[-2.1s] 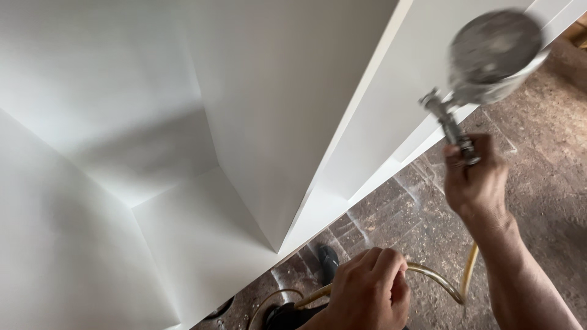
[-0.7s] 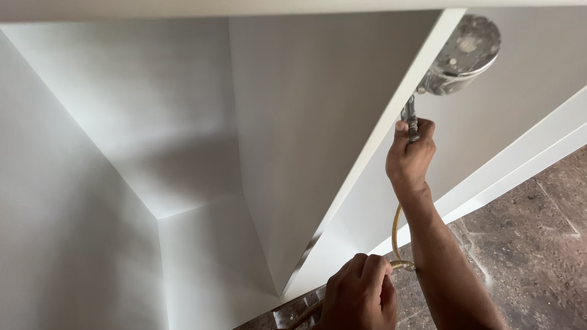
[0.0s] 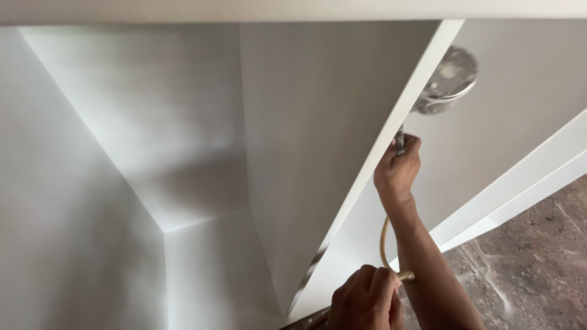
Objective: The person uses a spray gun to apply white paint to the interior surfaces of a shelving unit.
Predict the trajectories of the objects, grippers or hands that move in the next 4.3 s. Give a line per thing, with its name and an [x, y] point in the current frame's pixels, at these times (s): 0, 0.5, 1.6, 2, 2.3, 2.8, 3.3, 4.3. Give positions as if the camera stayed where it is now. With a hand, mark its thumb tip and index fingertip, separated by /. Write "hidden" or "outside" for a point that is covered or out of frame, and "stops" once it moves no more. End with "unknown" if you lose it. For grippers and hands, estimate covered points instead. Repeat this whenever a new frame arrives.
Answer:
metal spray gun with paint cup: [429, 101] [429, 95] [415, 140] [473, 91] [396, 187] [375, 202] [485, 118] [539, 214]
yellow air hose: [404, 276] [391, 269] [395, 291] [406, 287] [405, 300] [401, 320] [430, 321] outside
left hand: [392, 291]/[392, 286] [375, 287]/[376, 280] [375, 298]/[374, 291] [387, 301]/[385, 299] [386, 306]/[387, 303] [384, 318]/[384, 313] [405, 326]/[402, 322] outside
right hand: [394, 137]/[398, 143] [381, 137]/[391, 135] [394, 173]/[394, 173] [439, 131]/[447, 138] [398, 183]/[402, 184] [370, 221]/[382, 223] [465, 154]/[473, 162] [490, 246]/[486, 250]

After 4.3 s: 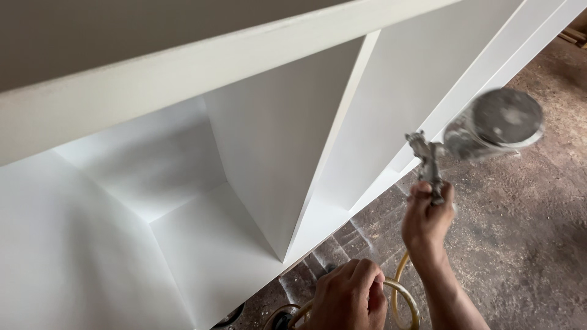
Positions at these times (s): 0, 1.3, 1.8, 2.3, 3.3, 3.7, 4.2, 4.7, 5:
metal spray gun with paint cup: [455, 145] [476, 153] [372, 191] [364, 206] [541, 95] [399, 135] [341, 182] [351, 155] [412, 98]
yellow air hose: [400, 289] [432, 318] [408, 303] [397, 285] [397, 267] [379, 280] [364, 257] [365, 245] [378, 233]
left hand: [378, 286]/[377, 284] [406, 312]/[406, 309] [391, 301]/[388, 295] [383, 257]/[383, 248] [370, 234]/[370, 228] [368, 282]/[359, 272] [349, 257]/[347, 252] [348, 247]/[349, 239] [362, 240]/[362, 229]
right hand: [424, 182]/[423, 186] [456, 198]/[459, 200] [370, 217]/[381, 219] [372, 238]/[371, 236] [538, 133]/[525, 116] [393, 170]/[399, 174] [343, 205]/[354, 207] [350, 181]/[357, 183] [398, 133]/[402, 137]

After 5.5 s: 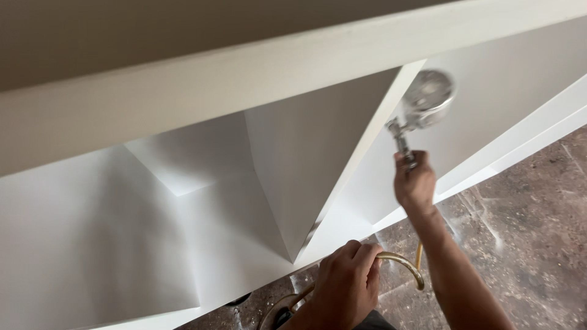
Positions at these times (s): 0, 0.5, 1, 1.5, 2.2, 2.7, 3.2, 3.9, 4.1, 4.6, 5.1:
metal spray gun with paint cup: [415, 119] [345, 162] [378, 66] [325, 146] [322, 227] [280, 82] [268, 122] [257, 91] [269, 88] [295, 104] [331, 140]
yellow air hose: [396, 258] [378, 238] [387, 215] [352, 254] outside [318, 314] [323, 235] [326, 226] [339, 247] [380, 254] [406, 273]
left hand: [379, 265]/[380, 252] [364, 242]/[362, 235] [374, 226]/[372, 220] [337, 266]/[334, 258] outside outside [311, 257]/[305, 258] [315, 270]/[305, 265] [324, 281]/[318, 273] [369, 283]/[360, 275] [394, 307]/[385, 297]
right hand: [400, 154]/[408, 157] [342, 183]/[354, 186] [371, 91]/[380, 98] [325, 169]/[334, 173] [333, 253]/[336, 264] [299, 97]/[273, 122] [270, 126]/[268, 145] [257, 54]/[250, 75] [295, 97]/[268, 113] [359, 136]/[315, 149] [414, 171]/[348, 182]

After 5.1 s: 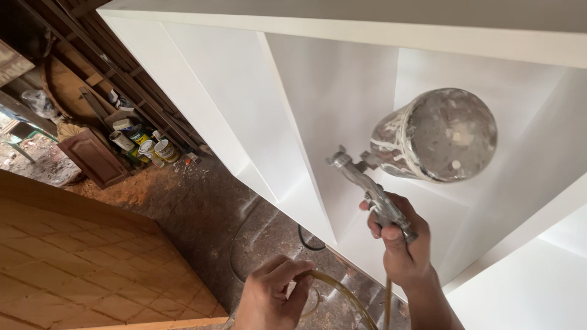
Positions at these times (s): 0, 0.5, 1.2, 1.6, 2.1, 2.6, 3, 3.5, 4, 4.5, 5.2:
metal spray gun with paint cup: [382, 159] [390, 156] [419, 116] [408, 155] [422, 111] [416, 117] [378, 159] [406, 147] [402, 144] [451, 65] [442, 65]
yellow air hose: [336, 284] [345, 293] [348, 297] [358, 306] [352, 298] [355, 301] [360, 306] [363, 307] [353, 285] [345, 237] [353, 198]
left hand: [307, 279]/[310, 269] [318, 289]/[322, 278] [320, 292]/[324, 280] [332, 298]/[336, 287] [323, 292]/[328, 277] [325, 294]/[332, 280] [335, 301]/[337, 292] [335, 301]/[339, 291] [323, 277]/[329, 267] [317, 238]/[319, 223] [328, 200]/[329, 191]
right hand: [394, 230]/[371, 199] [397, 226]/[396, 213] [424, 197]/[423, 182] [412, 225]/[417, 212] [414, 194]/[415, 179] [407, 197]/[413, 179] [386, 218]/[396, 206] [405, 211]/[411, 200] [424, 207]/[390, 181] [475, 97]/[423, 103] [483, 43]/[437, 63]

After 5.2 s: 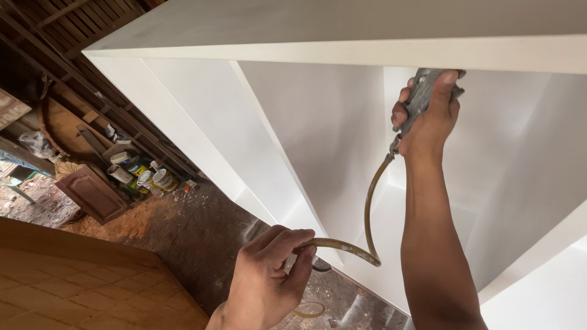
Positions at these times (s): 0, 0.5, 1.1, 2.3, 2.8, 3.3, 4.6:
metal spray gun with paint cup: [420, 92] [424, 121] [430, 95] [385, 207] [378, 160] [369, 199] [360, 219]
yellow air hose: [338, 245] [351, 259] [348, 257] [347, 302] [340, 290] [357, 304] [364, 304]
left hand: [311, 248]/[311, 238] [324, 252]/[327, 240] [318, 257]/[321, 242] [324, 294]/[326, 290] [310, 287]/[316, 280] [332, 294]/[334, 288] [344, 294]/[343, 290]
right hand: [460, 70]/[416, 88] [441, 151]/[407, 161] [464, 103]/[412, 114] [385, 230]/[381, 245] [390, 213]/[382, 205] [371, 228]/[377, 240] [367, 244]/[375, 247]

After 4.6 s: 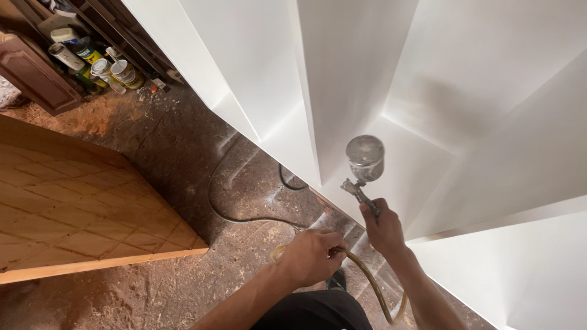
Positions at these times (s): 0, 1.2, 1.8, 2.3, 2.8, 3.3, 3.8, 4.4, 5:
metal spray gun with paint cup: [361, 180] [381, 139] [351, 190] [444, 85] [371, 160] [373, 170] [433, 121] [390, 166] [410, 159]
yellow air hose: [361, 266] [357, 262] [364, 284] [365, 277] [370, 287] [366, 290] [357, 269] [342, 263] [339, 256]
left hand: [343, 254]/[341, 250] [332, 248]/[336, 245] [346, 273]/[343, 271] [350, 274]/[347, 265] [352, 275]/[348, 268] [345, 271]/[341, 268] [336, 251]/[333, 250] [327, 247]/[321, 248] [325, 238]/[322, 235]
right hand: [365, 206]/[371, 210] [380, 183]/[384, 183] [350, 205]/[361, 212] [439, 187]/[422, 155] [376, 197]/[380, 198] [371, 194]/[373, 204] [427, 165]/[418, 163] [385, 175]/[375, 188] [409, 179]/[389, 177]

